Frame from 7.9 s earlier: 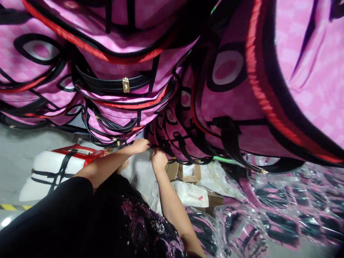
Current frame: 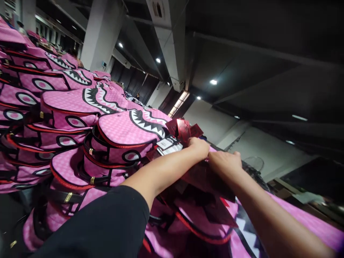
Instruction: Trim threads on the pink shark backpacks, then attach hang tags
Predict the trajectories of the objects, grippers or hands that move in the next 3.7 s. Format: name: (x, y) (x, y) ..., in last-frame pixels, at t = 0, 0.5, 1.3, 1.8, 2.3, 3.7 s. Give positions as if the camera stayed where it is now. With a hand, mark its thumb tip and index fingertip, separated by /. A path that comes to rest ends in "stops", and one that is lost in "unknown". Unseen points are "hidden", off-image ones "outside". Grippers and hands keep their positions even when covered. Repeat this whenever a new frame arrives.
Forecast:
bunch of red and black hang tags: (179, 147) (180, 158) (166, 166) hidden hidden hidden
red and black hang tag: hidden (258, 220) outside hidden hidden outside
left hand: (200, 150)/(199, 149) (193, 147)/(190, 144) outside outside outside outside

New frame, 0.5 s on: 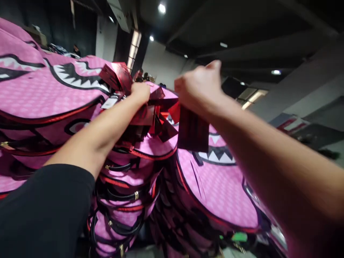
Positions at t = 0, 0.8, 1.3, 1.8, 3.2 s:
bunch of red and black hang tags: (139, 109) (129, 122) hidden hidden hidden
red and black hang tag: (193, 129) outside hidden hidden (159, 250)
left hand: (146, 91)/(144, 90) (159, 253)/(161, 257) (152, 232)/(156, 232) (162, 236)/(163, 238) (160, 240)/(163, 239)
right hand: (178, 83)/(182, 92) outside (167, 241)/(164, 233) (171, 243)/(168, 243) (168, 238)/(163, 238)

